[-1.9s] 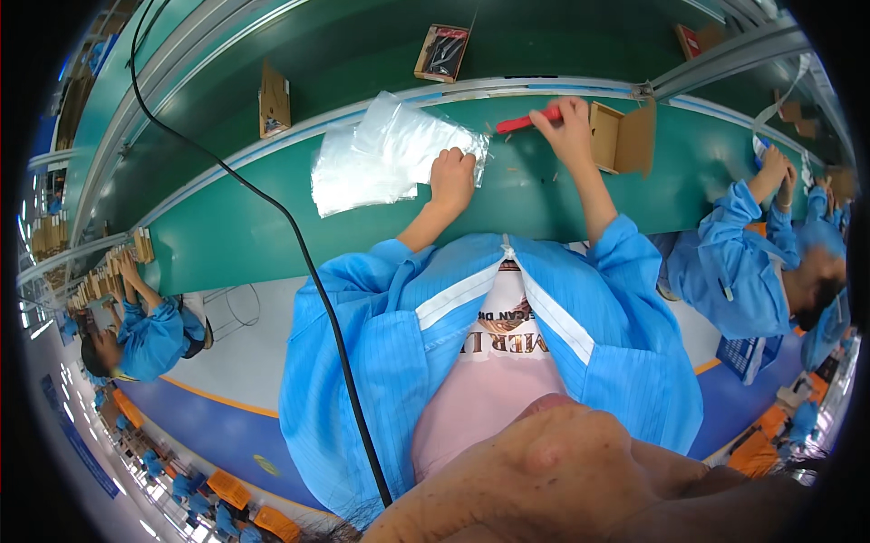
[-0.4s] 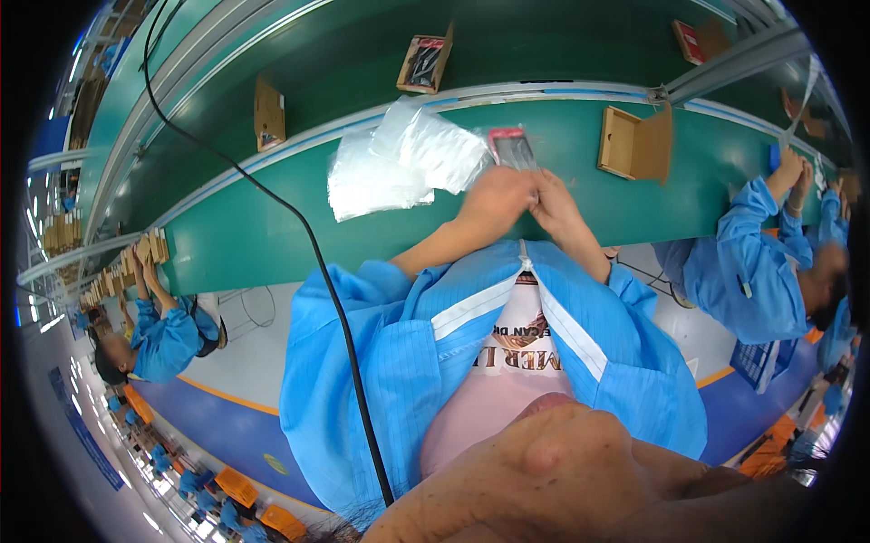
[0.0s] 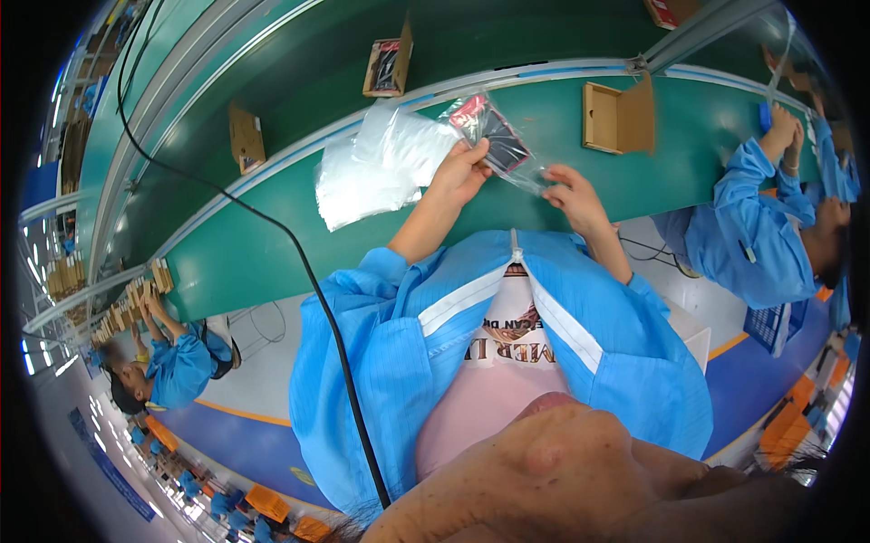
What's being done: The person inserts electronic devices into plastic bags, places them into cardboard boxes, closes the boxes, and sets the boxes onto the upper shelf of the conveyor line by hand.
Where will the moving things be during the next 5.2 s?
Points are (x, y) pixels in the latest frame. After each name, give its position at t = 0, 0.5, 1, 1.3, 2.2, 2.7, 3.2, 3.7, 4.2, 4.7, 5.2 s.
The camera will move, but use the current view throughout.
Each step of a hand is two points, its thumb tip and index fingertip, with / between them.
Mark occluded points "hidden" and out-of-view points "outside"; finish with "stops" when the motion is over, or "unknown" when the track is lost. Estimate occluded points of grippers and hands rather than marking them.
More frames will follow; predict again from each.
red and black handheld device: (489, 133) (545, 125) (520, 127) (523, 129) (485, 28) stops
red and black handheld device: (661, 12) (661, 12) (661, 12) (661, 12) (661, 12) (661, 12) outside (558, 59) (523, 130) stops
small brown cardboard box: (616, 117) (545, 141) (533, 133) (533, 133) (493, 22) stops
small brown cardboard box: (670, 12) (670, 12) (670, 12) (670, 12) (670, 12) (670, 12) outside (511, 133) (552, 118) (602, 108) (602, 108)
clear plastic bag: (495, 138) (545, 121) (516, 123) (522, 126) (485, 28) stops
left hand: (488, 136)/(490, 134) (533, 127)/(531, 111) (516, 137)/(502, 127) (522, 139)/(527, 106) (463, 162)/(459, 159) (471, 160)/(465, 160) (469, 159)/(463, 160) (470, 154)/(465, 153) (472, 155)/(469, 153) (461, 164)/(457, 157) (461, 166)/(457, 161)
right hand: (554, 187)/(554, 167) (565, 157)/(567, 158) (553, 157)/(558, 156) (554, 156)/(558, 155) (541, 34)/(553, 23) (637, 26)/(654, 44) (618, 19)/(621, 23) (588, 96)/(597, 95) (594, 120)/(595, 102) (589, 153)/(606, 173) (520, 122)/(527, 86)

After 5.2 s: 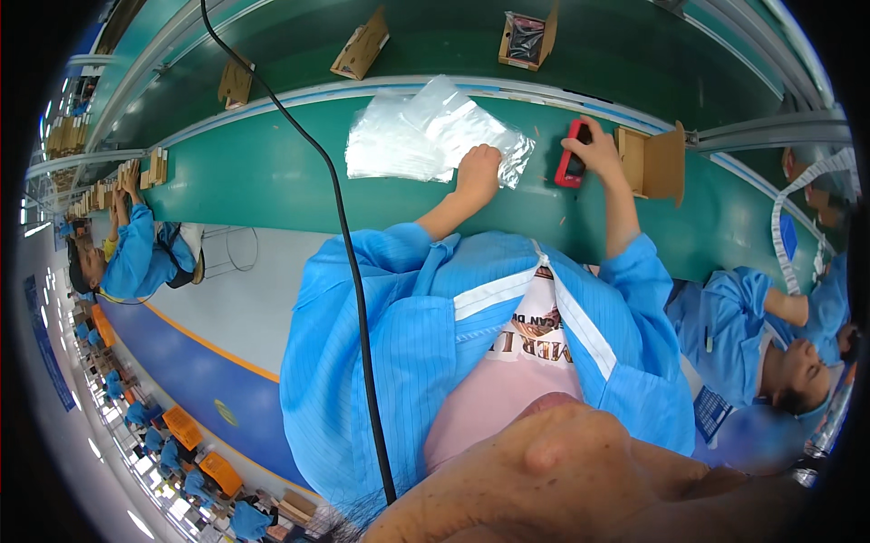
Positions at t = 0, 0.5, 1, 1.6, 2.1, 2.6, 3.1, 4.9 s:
red and black handheld device: (574, 153) (566, 150) (520, 165) (497, 148) (487, 118) (528, 141) (608, 113) (596, 146)
small brown cardboard box: (650, 164) (650, 164) (650, 164) (650, 164) (650, 164) (650, 164) (653, 168) (611, 152)
clear plastic bag: (489, 143) (485, 143) (490, 146) (484, 143) (487, 130) (523, 140) (591, 104) (591, 145)
left hand: (498, 163)/(496, 157) (493, 160)/(491, 158) (485, 144)/(485, 143) (508, 153)/(508, 149) (470, 164)/(470, 150) (519, 124)/(535, 130) (616, 109)/(619, 107) (598, 160)/(594, 131)
right hand: (566, 144)/(584, 115) (590, 159)/(580, 153) (530, 184)/(540, 185) (526, 140)/(507, 146) (511, 120)/(501, 132) (558, 176)/(555, 176) (642, 196)/(668, 203) (627, 173)/(625, 175)

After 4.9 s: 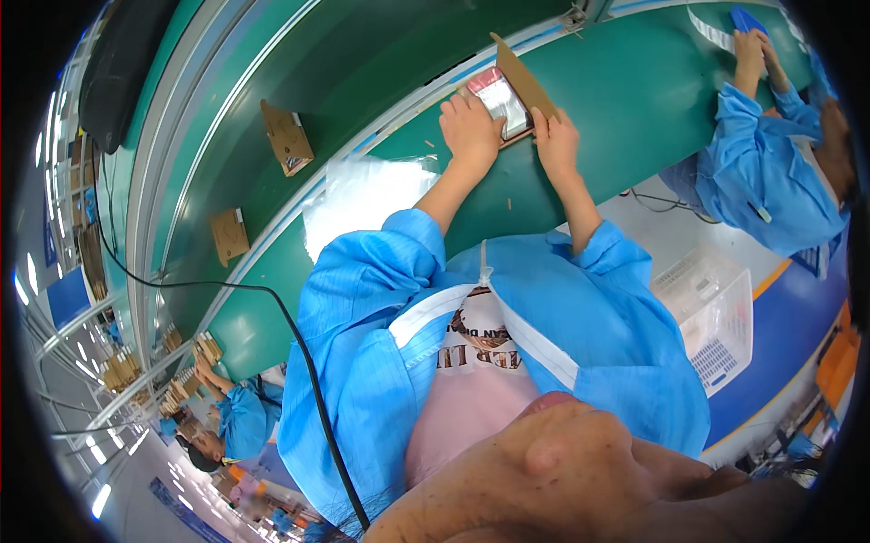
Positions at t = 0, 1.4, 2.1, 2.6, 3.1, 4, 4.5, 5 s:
red and black handheld device: (499, 103) (390, 47) stops
small brown cardboard box: (511, 100) (394, 42) stops
clear plastic bag: (498, 103) (390, 47) stops
pile of clear plastic bags: (364, 201) (364, 201) (364, 201) (364, 201) (392, 196) (386, 199) (377, 204) (371, 211)
left hand: (502, 121)/(475, 99) (468, 212)/(467, 189) (478, 209)/(477, 186) (484, 207)/(481, 184) (370, 159)/(348, 165) (337, 217)/(330, 220) (345, 209)/(336, 213) (363, 208)/(346, 191)
right hand: (535, 112)/(538, 112) (549, 180)/(552, 167) (558, 180)/(560, 160) (564, 173)/(564, 153) (579, 171)/(580, 151) (433, 163)/(436, 139) (390, 171)/(398, 147) (370, 201)/(379, 192)

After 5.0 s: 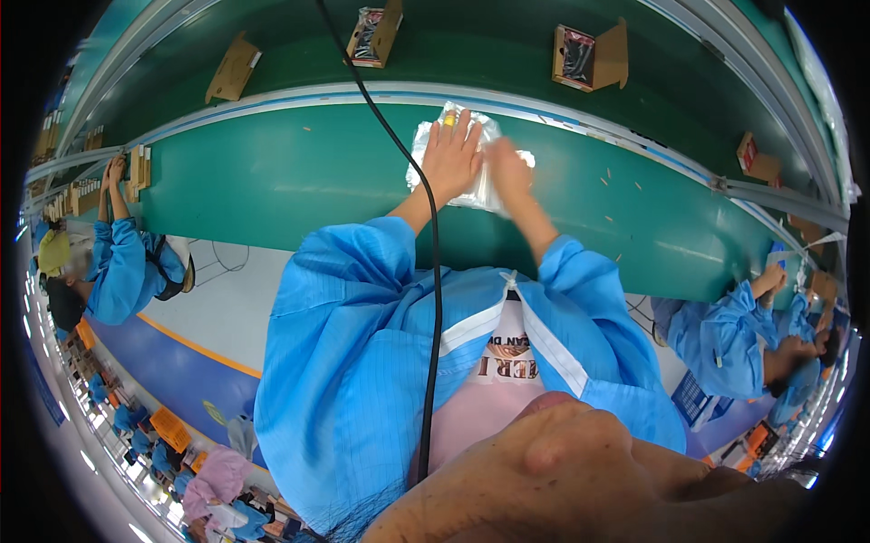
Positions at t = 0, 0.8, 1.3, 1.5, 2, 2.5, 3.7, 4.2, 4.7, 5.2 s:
pile of clear plastic bags: (472, 163) (475, 161) (466, 159) (445, 156) (473, 162) (486, 163) (436, 151) stops
clear plastic bag: hidden hidden hidden hidden hidden hidden (542, 169) (526, 184) (489, 161) (508, 164)
left hand: (479, 157)/(478, 128) (445, 144)/(431, 115) (449, 167)/(445, 134) (448, 166)/(440, 131) (447, 164)/(434, 130) (466, 142)/(454, 103) (465, 163)/(463, 125) (488, 171)/(490, 164) (507, 184)/(505, 157) (534, 195)/(536, 175)
right hand: (485, 155)/(496, 154) (519, 158)/(549, 146) (474, 150)/(474, 150) (451, 162)/(454, 160) (505, 143)/(520, 142) (541, 171)/(575, 166) (583, 172)/(589, 165) (578, 173)/(575, 161) (532, 167)/(543, 159) (557, 169)/(558, 173)

